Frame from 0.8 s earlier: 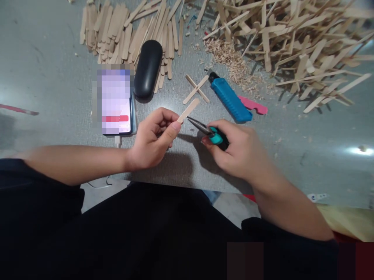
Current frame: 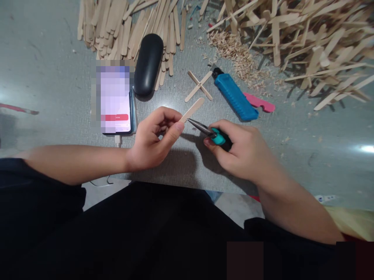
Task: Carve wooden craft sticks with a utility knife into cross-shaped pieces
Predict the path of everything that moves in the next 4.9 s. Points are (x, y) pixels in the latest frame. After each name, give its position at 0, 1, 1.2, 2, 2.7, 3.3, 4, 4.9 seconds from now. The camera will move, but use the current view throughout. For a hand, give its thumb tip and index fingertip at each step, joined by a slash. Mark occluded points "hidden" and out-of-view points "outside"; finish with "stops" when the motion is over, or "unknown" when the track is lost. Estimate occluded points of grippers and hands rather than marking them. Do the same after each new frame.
wooden craft stick: (188, 114) (189, 118) (189, 120) (175, 106) (187, 112) (187, 112) (188, 112) (190, 115)
teal-handled needle-nose pliers: (212, 133) (213, 133) (215, 136) (204, 126) (216, 131) (213, 130) (217, 130) (214, 135)
left hand: (186, 123)/(180, 128) (195, 127)/(181, 133) (197, 128)/(182, 134) (189, 120)/(172, 122) (197, 124)/(184, 127) (198, 124)/(184, 128) (196, 123)/(184, 128) (194, 128)/(187, 128)
right hand: (205, 140)/(206, 139) (205, 140)/(214, 144) (202, 143)/(214, 149) (198, 135)/(209, 139) (207, 138)/(206, 135) (208, 137)/(206, 133) (211, 135)/(209, 133) (205, 141)/(210, 144)

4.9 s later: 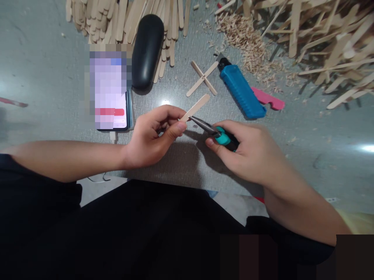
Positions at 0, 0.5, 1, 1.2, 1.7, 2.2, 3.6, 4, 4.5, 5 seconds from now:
wooden craft stick: (191, 112) (191, 114) (190, 113) (191, 114) (191, 117) (186, 107) (191, 112) (191, 112) (193, 117) (193, 120)
teal-handled needle-nose pliers: (216, 133) (216, 134) (217, 125) (217, 134) (214, 145) (217, 128) (219, 129) (219, 130) (221, 133) (221, 135)
left hand: (194, 126)/(187, 126) (196, 129)/(184, 131) (201, 127)/(181, 131) (201, 128)/(181, 131) (197, 132)/(178, 134) (191, 116)/(178, 124) (194, 123)/(185, 128) (192, 121)/(185, 127) (195, 123)/(188, 127) (192, 124)/(188, 130)
right hand: (206, 140)/(211, 142) (206, 141)/(217, 147) (216, 133)/(223, 133) (206, 140)/(219, 146) (204, 168)/(224, 176) (209, 135)/(213, 136) (209, 135)/(212, 137) (208, 137)/(217, 141) (208, 140)/(221, 146) (208, 143)/(219, 149)

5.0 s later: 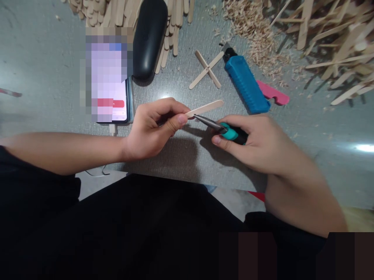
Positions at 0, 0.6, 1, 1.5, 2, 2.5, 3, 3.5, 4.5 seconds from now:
wooden craft stick: (196, 112) (194, 112) (192, 110) (190, 114) (186, 100) (190, 100) (192, 102) (193, 105) (194, 107)
teal-handled needle-nose pliers: (223, 129) (218, 139) (217, 137) (214, 142) (229, 117) (216, 124) (217, 126) (218, 128) (220, 121)
left hand: (195, 116)/(190, 123) (196, 125)/(181, 127) (192, 115)/(179, 126) (188, 121)/(177, 127) (183, 109)/(174, 123) (190, 106)/(177, 115) (192, 109)/(181, 117) (193, 112)/(183, 121) (202, 110)/(184, 122)
right hand: (209, 138)/(221, 143) (203, 159)/(221, 166) (195, 152)/(217, 157) (203, 159)/(216, 169) (215, 125)/(222, 127) (206, 132)/(215, 134) (206, 134)/(217, 137) (204, 137)/(217, 141) (217, 131)/(224, 130)

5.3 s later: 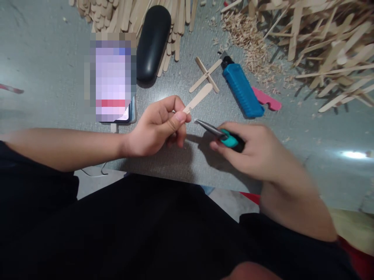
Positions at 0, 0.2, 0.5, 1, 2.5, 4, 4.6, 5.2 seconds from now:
wooden craft stick: (192, 104) (193, 103) (194, 103) (192, 99) (196, 107) (196, 108) (198, 116) (196, 104)
teal-handled needle-nose pliers: (222, 135) (220, 123) (217, 123) (219, 121) (219, 128) (217, 131) (219, 141) (222, 124)
left hand: (203, 110)/(181, 120) (202, 110)/(180, 117) (202, 110)/(181, 118) (199, 105)/(178, 115) (202, 112)/(181, 121) (204, 120)/(184, 122) (202, 124)/(184, 126) (204, 112)/(181, 118)
right hand: (206, 144)/(224, 148) (210, 130)/(216, 133) (209, 129)/(213, 129) (210, 128)/(218, 129) (203, 137)/(218, 140) (208, 138)/(219, 144) (209, 159)/(223, 170) (214, 129)/(216, 132)

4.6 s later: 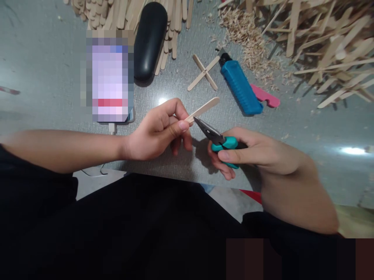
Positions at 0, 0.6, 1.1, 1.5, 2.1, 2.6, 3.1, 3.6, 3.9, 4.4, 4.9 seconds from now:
wooden craft stick: (196, 114) (194, 102) (195, 106) (195, 106) (193, 105) (192, 105) (193, 108) (191, 99) (191, 99) (192, 102) (192, 104)
teal-handled needle-nose pliers: (218, 139) (221, 122) (220, 126) (219, 126) (218, 122) (215, 127) (217, 134) (218, 124) (216, 123) (217, 125) (216, 126)
left hand: (200, 122)/(182, 125) (202, 110)/(179, 117) (204, 115)/(180, 119) (204, 114)/(181, 119) (198, 111)/(183, 117) (196, 115)/(181, 119) (198, 116)/(182, 119) (196, 107)/(181, 114) (197, 107)/(183, 115) (201, 109)/(183, 117) (203, 111)/(183, 118)
right hand: (207, 158)/(222, 168) (213, 128)/(215, 131) (209, 134)/(214, 137) (209, 134)/(217, 139) (218, 134)/(220, 131) (209, 135)/(221, 140) (199, 147)/(215, 151) (206, 136)/(217, 138) (209, 131)/(215, 132) (206, 131)/(221, 138) (204, 134)/(219, 139)

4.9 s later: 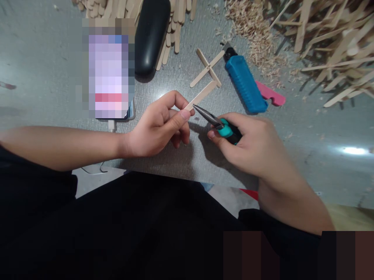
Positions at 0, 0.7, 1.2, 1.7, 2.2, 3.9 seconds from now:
wooden craft stick: (195, 101) (201, 114) (205, 122) (206, 120) (203, 125) (202, 92)
teal-handled needle-nose pliers: (219, 124) (227, 127) (228, 132) (228, 133) (226, 135) (224, 113)
left hand: (207, 109)/(186, 116) (210, 105)/(190, 125) (215, 114)/(191, 130) (213, 130)/(195, 136) (215, 129)/(189, 139) (200, 100)/(183, 114)
right hand: (206, 133)/(221, 137) (214, 138)/(219, 140) (214, 145)/(211, 139) (214, 145)/(210, 141) (213, 142)/(212, 145) (227, 126)/(227, 122)

